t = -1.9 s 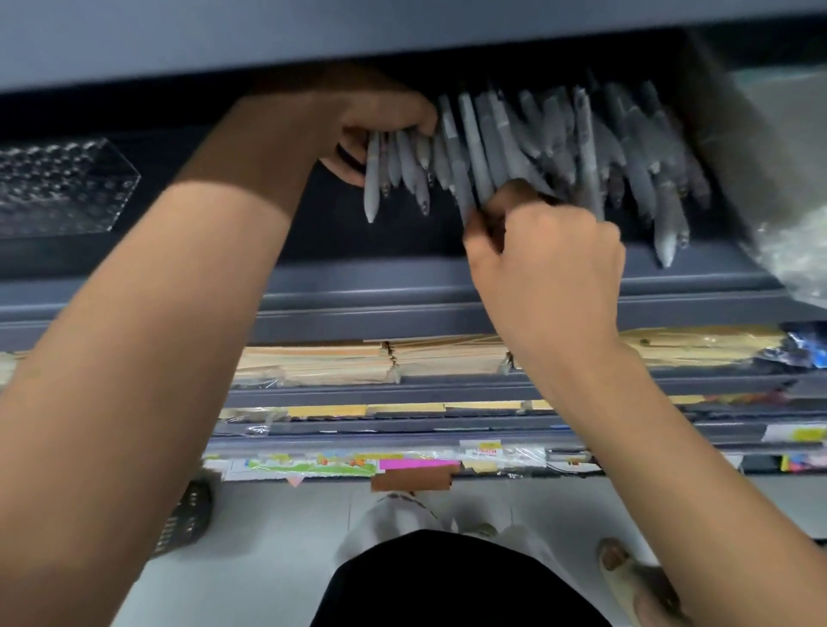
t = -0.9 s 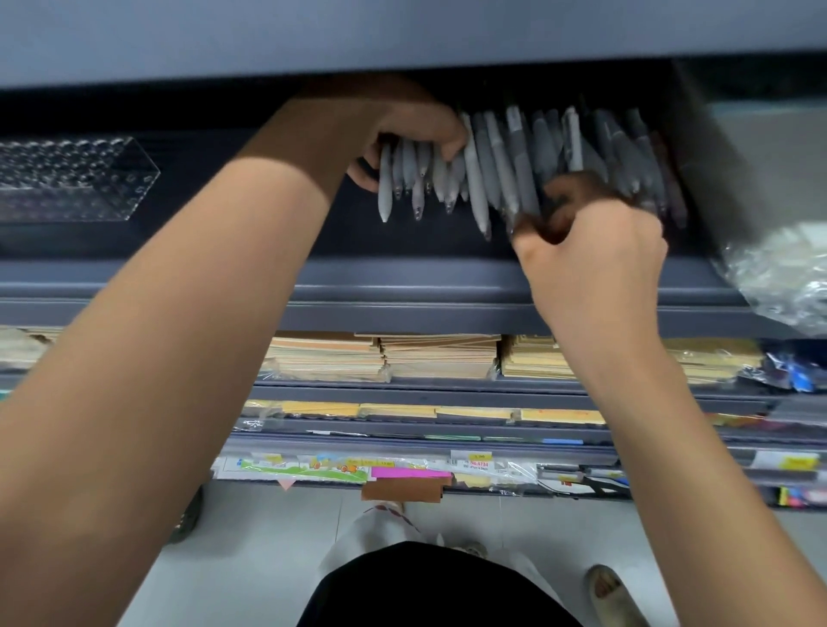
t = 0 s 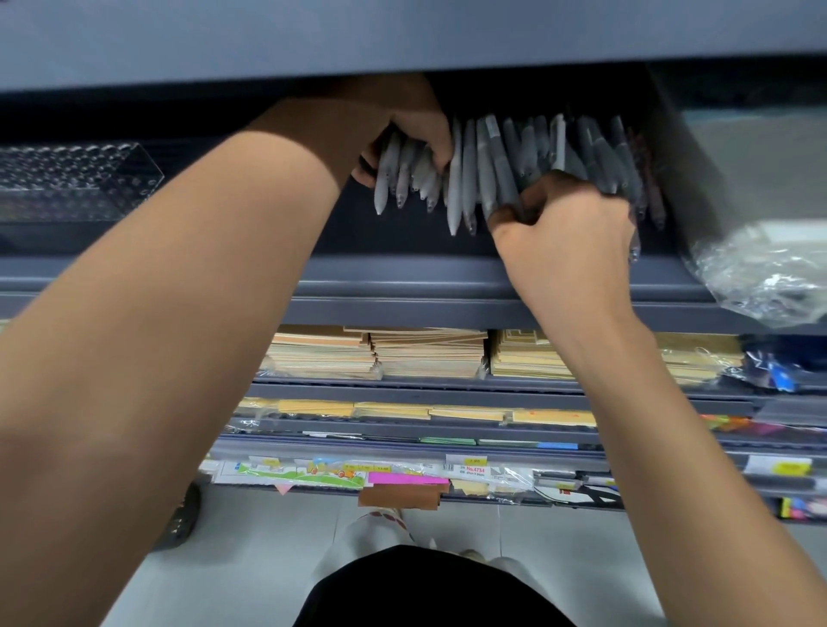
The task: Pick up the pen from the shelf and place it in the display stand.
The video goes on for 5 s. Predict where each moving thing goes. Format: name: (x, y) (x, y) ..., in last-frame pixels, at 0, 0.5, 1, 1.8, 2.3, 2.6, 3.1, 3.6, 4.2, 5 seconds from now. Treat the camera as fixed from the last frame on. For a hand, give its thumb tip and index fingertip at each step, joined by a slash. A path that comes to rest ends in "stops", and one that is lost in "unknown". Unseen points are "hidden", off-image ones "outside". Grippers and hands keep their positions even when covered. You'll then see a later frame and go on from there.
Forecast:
bunch of grey and pink pens: (408, 168) (402, 168) (405, 172) (373, 174) (342, 171) (309, 235) (56, 410) outside outside outside
grey pen: (501, 165) (512, 156) (502, 164) (522, 160) (566, 178) (547, 250) (312, 339) outside outside outside
pink patterned pen: hidden hidden hidden hidden hidden (340, 214) (52, 376) outside outside outside
left hand: (433, 175)/(421, 180) (423, 186)/(409, 177) (440, 173)/(435, 172) (373, 176)/(370, 192) (368, 157)/(371, 154) (331, 253)/(351, 234) (91, 424)/(125, 372) outside outside outside
right hand: (504, 193)/(523, 206) (512, 193)/(534, 222) (496, 196)/(508, 224) (516, 204)/(524, 238) (520, 223)/(509, 253) (498, 316)/(490, 291) (280, 393)/(251, 384) outside outside outside

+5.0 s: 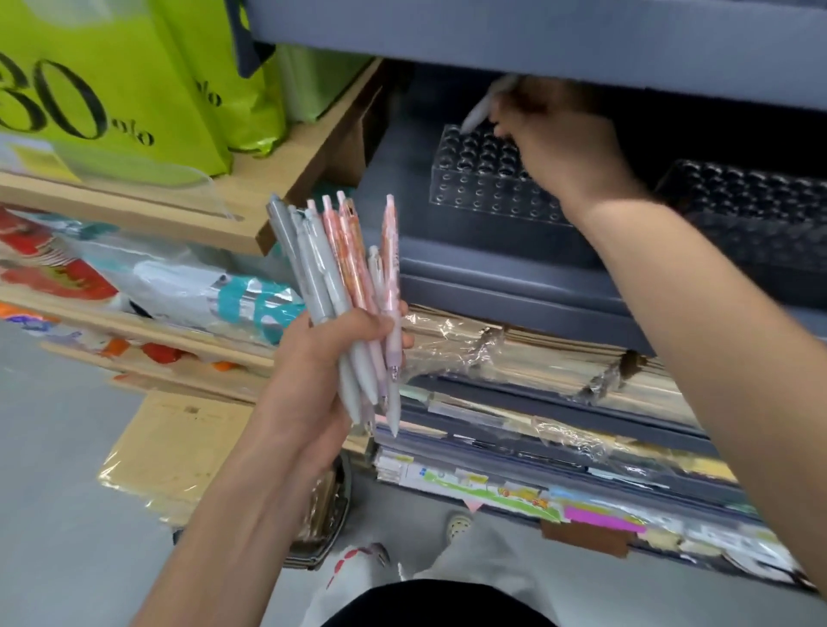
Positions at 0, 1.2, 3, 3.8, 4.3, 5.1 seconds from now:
bunch of grey and pink pens: (346, 308) (317, 303) (469, 318) (460, 312) (414, 310) (305, 312)
grey pen: (488, 103) (457, 108) stops
pink patterned pen: (392, 291) (367, 283) (702, 155) stops
pale grey pen: hidden hidden (508, 347) (506, 340) (509, 244) (471, 110)
left hand: (386, 327)/(395, 303) (351, 329)/(359, 299) (528, 344)/(500, 293) (509, 336)/(495, 291) (459, 342)/(453, 306) (346, 334)/(347, 313)
right hand: (500, 84)/(480, 108) (479, 99)/(471, 120) (741, 120)/(706, 146) (556, 241)/(559, 267) (533, 180)/(535, 204) (486, 81)/(491, 94)

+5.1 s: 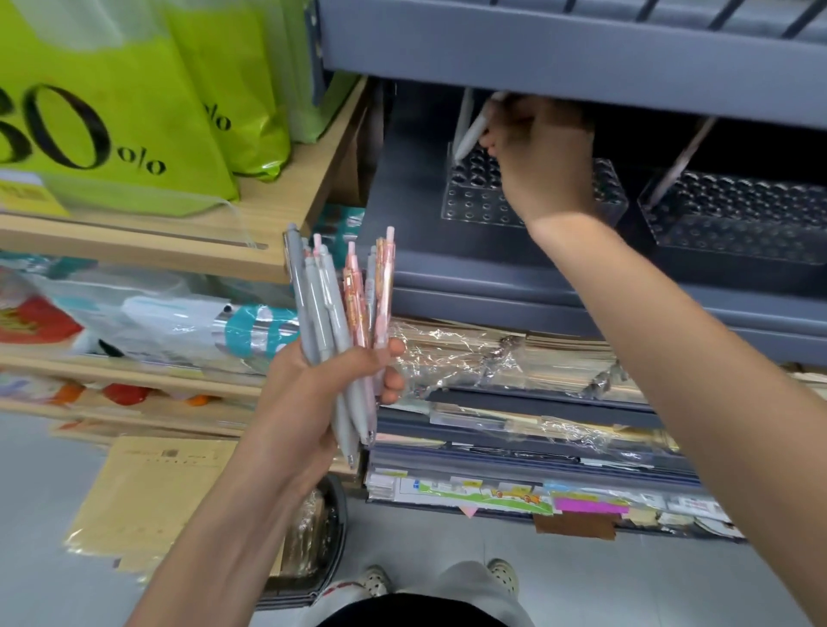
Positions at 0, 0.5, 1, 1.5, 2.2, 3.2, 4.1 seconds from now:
bunch of grey and pink pens: (342, 339) (343, 336) (363, 332) (474, 313) (550, 295) (487, 317) (356, 329)
pale grey pen: (478, 128) (463, 133) (464, 140) stops
pink patterned pen: (385, 304) (390, 302) (417, 298) (560, 266) (719, 174) (704, 173) (708, 167)
grey pen: hidden hidden (397, 285) (502, 266) (570, 255) (535, 286) (528, 143)
pink patterned pen: hidden hidden hidden hidden hidden (500, 259) (387, 276)
left hand: (394, 358)/(379, 335) (387, 353)/(389, 337) (410, 350)/(408, 327) (542, 325)/(517, 308) (603, 308)/(598, 296) (544, 318)/(518, 299) (412, 326)/(402, 312)
right hand: (497, 102)/(496, 113) (469, 110)/(478, 125) (448, 210)/(456, 229) (579, 246)/(573, 256) (778, 144)/(777, 134) (741, 139)/(725, 174) (591, 124)/(582, 120)

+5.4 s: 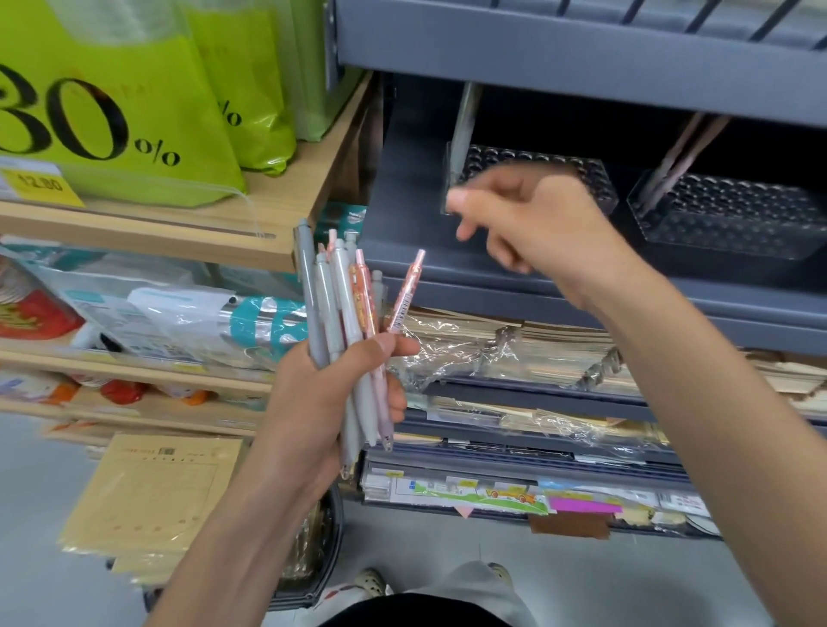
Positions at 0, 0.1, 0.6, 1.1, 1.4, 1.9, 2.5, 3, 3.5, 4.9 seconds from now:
bunch of grey and pink pens: (345, 343) (367, 339) (508, 318) (551, 287) (568, 295) (557, 302) (525, 304) (465, 323) (419, 335) (478, 319)
pink patterned pen: (404, 297) (425, 298) (560, 301) (739, 213) (748, 169) (706, 176) (694, 172) stops
pink patterned pen: hidden hidden hidden hidden (569, 267) (566, 281) (536, 291) (495, 310) (485, 315) (696, 181)
grey pen: hidden hidden hidden hidden hidden hidden hidden hidden (451, 320) (508, 308)
left hand: (399, 343)/(400, 339) (419, 341)/(421, 338) (565, 318)/(539, 306) (586, 277)/(599, 277) (605, 276)/(590, 277) (609, 290)/(582, 296) (564, 295)/(552, 292) (510, 332)/(506, 322) (459, 338)/(455, 326) (512, 317)/(511, 330)
right hand: (453, 190)/(455, 211) (445, 249)/(442, 263) (585, 275)/(568, 268) (786, 194)/(805, 177) outside (730, 138)/(754, 127) (742, 143)/(761, 134) (514, 281)/(509, 276) (509, 261)/(513, 255) (721, 176)/(716, 180)

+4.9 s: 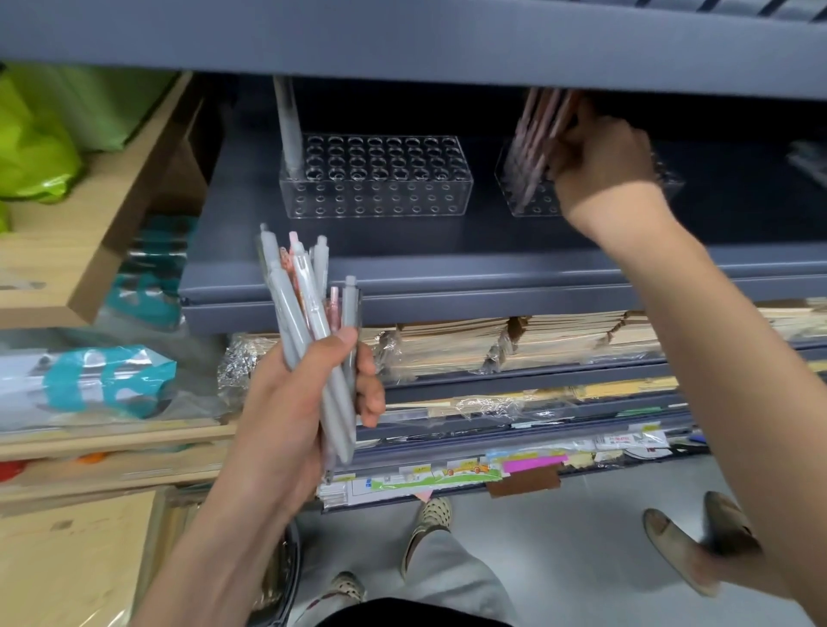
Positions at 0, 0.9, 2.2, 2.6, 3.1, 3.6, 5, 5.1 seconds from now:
bunch of grey and pink pens: (317, 343) (287, 372) (191, 372) (185, 373) (172, 379) (176, 394) (298, 381) (296, 376)
grey pen: (350, 323) (335, 364) (312, 126) (284, 135) (287, 141) stops
grey pen: hidden hidden hidden hidden hidden (191, 311) (326, 303) (326, 291)
pink patterned pen: hidden hidden hidden hidden hidden (214, 373) (330, 372) (328, 365)
left hand: (357, 333)/(359, 348) (346, 360)/(343, 350) (241, 354)/(234, 375) (232, 359)/(231, 363) (230, 364)/(220, 367) (213, 380)/(230, 377) (344, 387)/(352, 371) (339, 381)/(343, 368)
right hand: (567, 141)/(567, 146) (342, 343)/(343, 329) (310, 98)/(323, 119) (272, 113)/(300, 115) (279, 129)/(303, 137) (285, 135)/(301, 142) (332, 291)/(326, 290) (335, 270)/(324, 270)

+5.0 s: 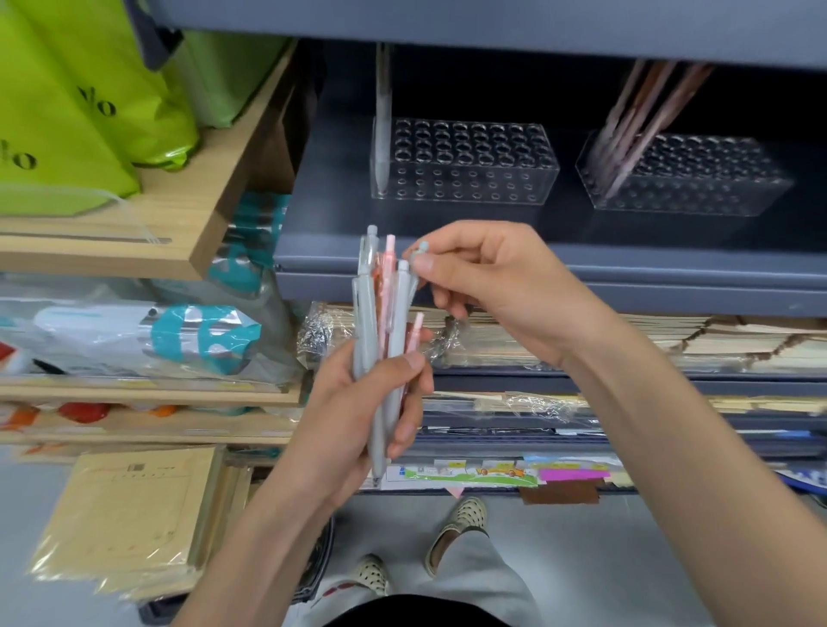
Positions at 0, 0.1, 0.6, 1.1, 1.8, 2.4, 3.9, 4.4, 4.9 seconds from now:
bunch of grey and pink pens: (382, 349) (380, 344) (374, 333) (346, 343) (332, 350) (363, 351) (624, 324) (581, 348) (540, 340)
grey pen: (412, 278) (414, 266) (427, 224) (438, 85) (407, 97) stops
pink patterned pen: (412, 344) (410, 337) (404, 331) (377, 342) (369, 354) (403, 368) (728, 107) (640, 110) (691, 111)
left hand: (424, 359)/(434, 345) (420, 353)/(424, 341) (405, 333)/(416, 323) (380, 333)/(382, 333) (369, 348)/(379, 338) (403, 352)/(412, 340) (647, 313)/(647, 326) (597, 339)/(613, 358) (576, 335)/(569, 342)
right hand: (417, 267)/(410, 267) (423, 248)/(410, 247) (418, 242)/(408, 236) (475, 77)/(436, 99) (419, 81)/(419, 90) (421, 315)/(418, 313) (750, 107)/(740, 104) (651, 97)/(641, 92) (692, 173)/(691, 162)

